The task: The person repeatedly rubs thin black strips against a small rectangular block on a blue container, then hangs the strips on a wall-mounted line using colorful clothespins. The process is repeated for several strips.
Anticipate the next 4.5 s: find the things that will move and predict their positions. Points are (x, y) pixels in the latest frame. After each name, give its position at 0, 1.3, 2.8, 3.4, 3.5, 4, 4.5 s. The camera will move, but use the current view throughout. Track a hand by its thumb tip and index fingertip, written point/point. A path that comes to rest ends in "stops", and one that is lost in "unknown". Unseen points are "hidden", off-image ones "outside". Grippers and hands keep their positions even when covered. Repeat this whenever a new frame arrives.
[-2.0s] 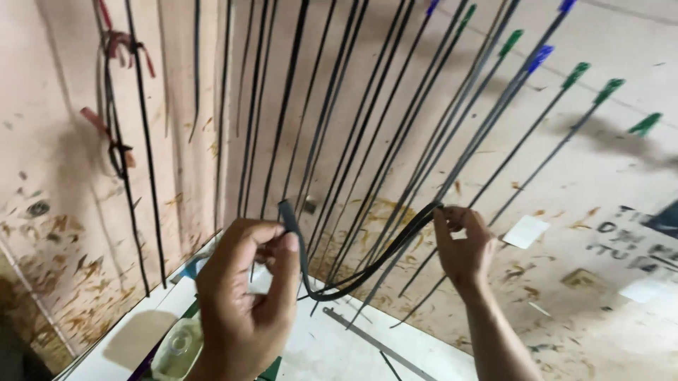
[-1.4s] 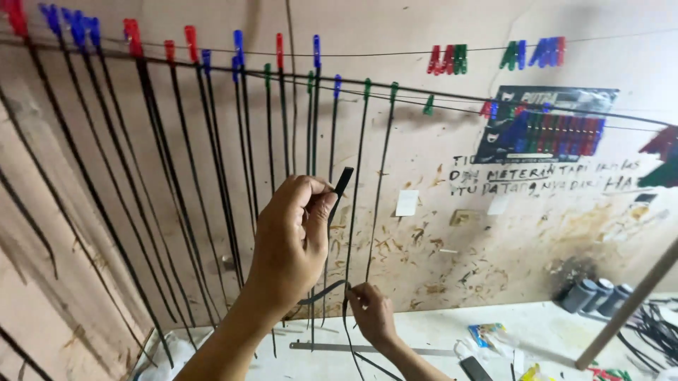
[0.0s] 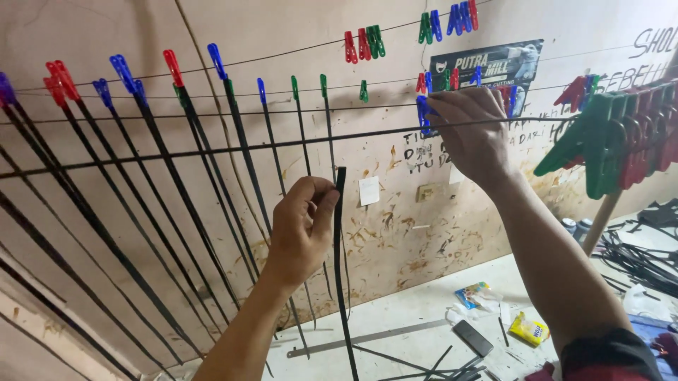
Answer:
thin black strip: (339, 277) (307, 269) (276, 285) (170, 328) (143, 335) (24, 365) outside
blue clothespin: (424, 114) (304, 115) (245, 115) (69, 135) (38, 137) outside outside
left hand: (335, 198)/(337, 195) (305, 171)/(309, 175) (270, 248)/(264, 222) (176, 307)/(174, 276) (156, 319)/(153, 287) (33, 353)/(39, 315) outside
right hand: (427, 114)/(425, 102) (309, 97)/(298, 88) (253, 88)/(242, 86) (77, 96)/(83, 106) (42, 97)/(47, 102) outside outside

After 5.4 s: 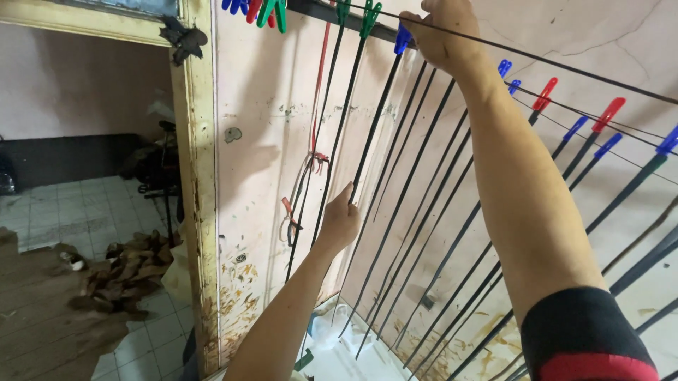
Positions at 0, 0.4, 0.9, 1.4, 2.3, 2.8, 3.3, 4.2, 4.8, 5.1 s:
thin black strip: (354, 193) (355, 210) (355, 210) (355, 210) (355, 210) hidden hidden hidden hidden hidden
left hand: (351, 206)/(350, 183) (380, 261)/(384, 246) outside/(446, 378) outside outside outside outside outside outside unknown
right hand: (404, 14)/(414, 14) (431, 122)/(426, 116) (482, 315)/(478, 304) outside outside outside outside outside outside unknown

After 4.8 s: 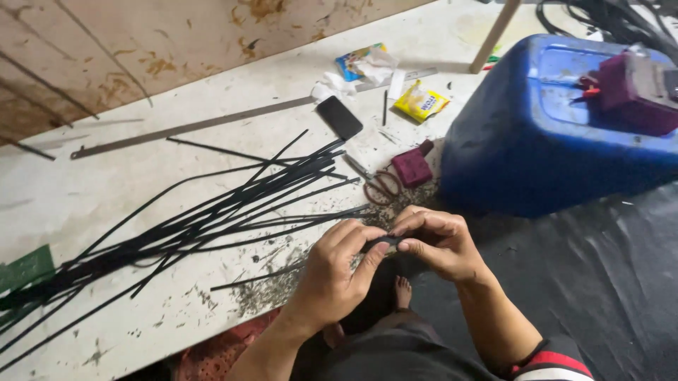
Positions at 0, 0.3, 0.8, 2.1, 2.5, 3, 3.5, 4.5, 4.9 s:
thin black strip: (386, 242) (459, 212) (520, 159) (610, 96) (599, 100) (594, 107) (610, 105) (619, 108) (621, 109)
left hand: (386, 246)/(385, 237) (473, 197)/(468, 196) (516, 128)/(513, 119) (646, 70)/(648, 66) (635, 71)/(633, 68) (632, 80)/(627, 77) (645, 84)/(635, 85) (641, 87)/(644, 91) (642, 88)/(641, 92)
right hand: (400, 247)/(395, 237) (504, 206)/(497, 205) (638, 148)/(633, 143) outside (676, 78)/(673, 77) outside/(667, 87) outside outside outside

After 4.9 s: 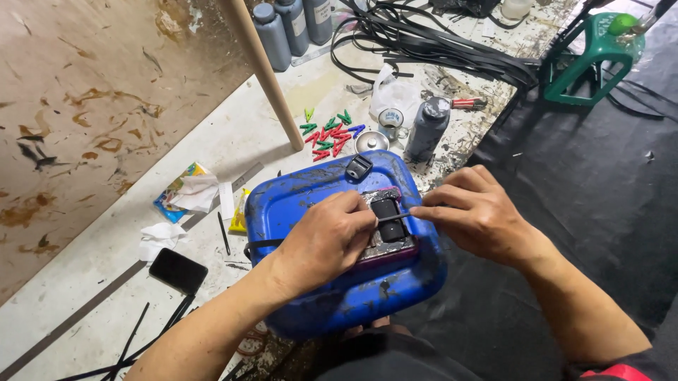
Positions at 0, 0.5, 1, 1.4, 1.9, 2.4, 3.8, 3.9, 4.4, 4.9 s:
right hand: (425, 211)/(416, 217) (429, 212)/(416, 216) (431, 213)/(419, 215) (404, 213)/(395, 218) (417, 214)/(410, 220) (418, 216)/(409, 219) (424, 213)/(420, 218) (408, 216)/(406, 220) (408, 216)/(406, 221) (399, 220)/(403, 222)

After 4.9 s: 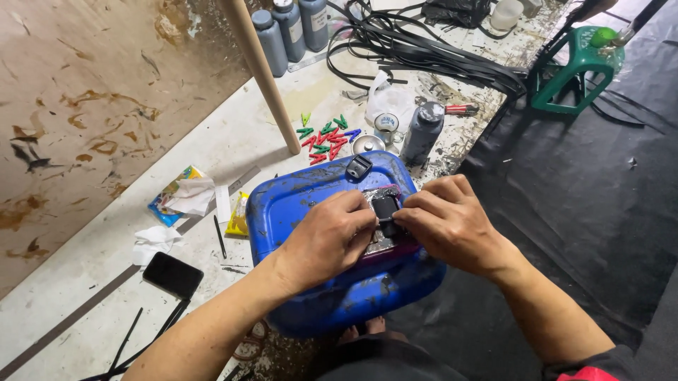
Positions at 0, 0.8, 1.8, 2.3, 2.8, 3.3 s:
right hand: (399, 217)/(402, 220) (423, 209)/(424, 214) (421, 210)/(423, 212) (421, 211)/(425, 213) (422, 209)/(426, 212) (417, 211)/(423, 211)

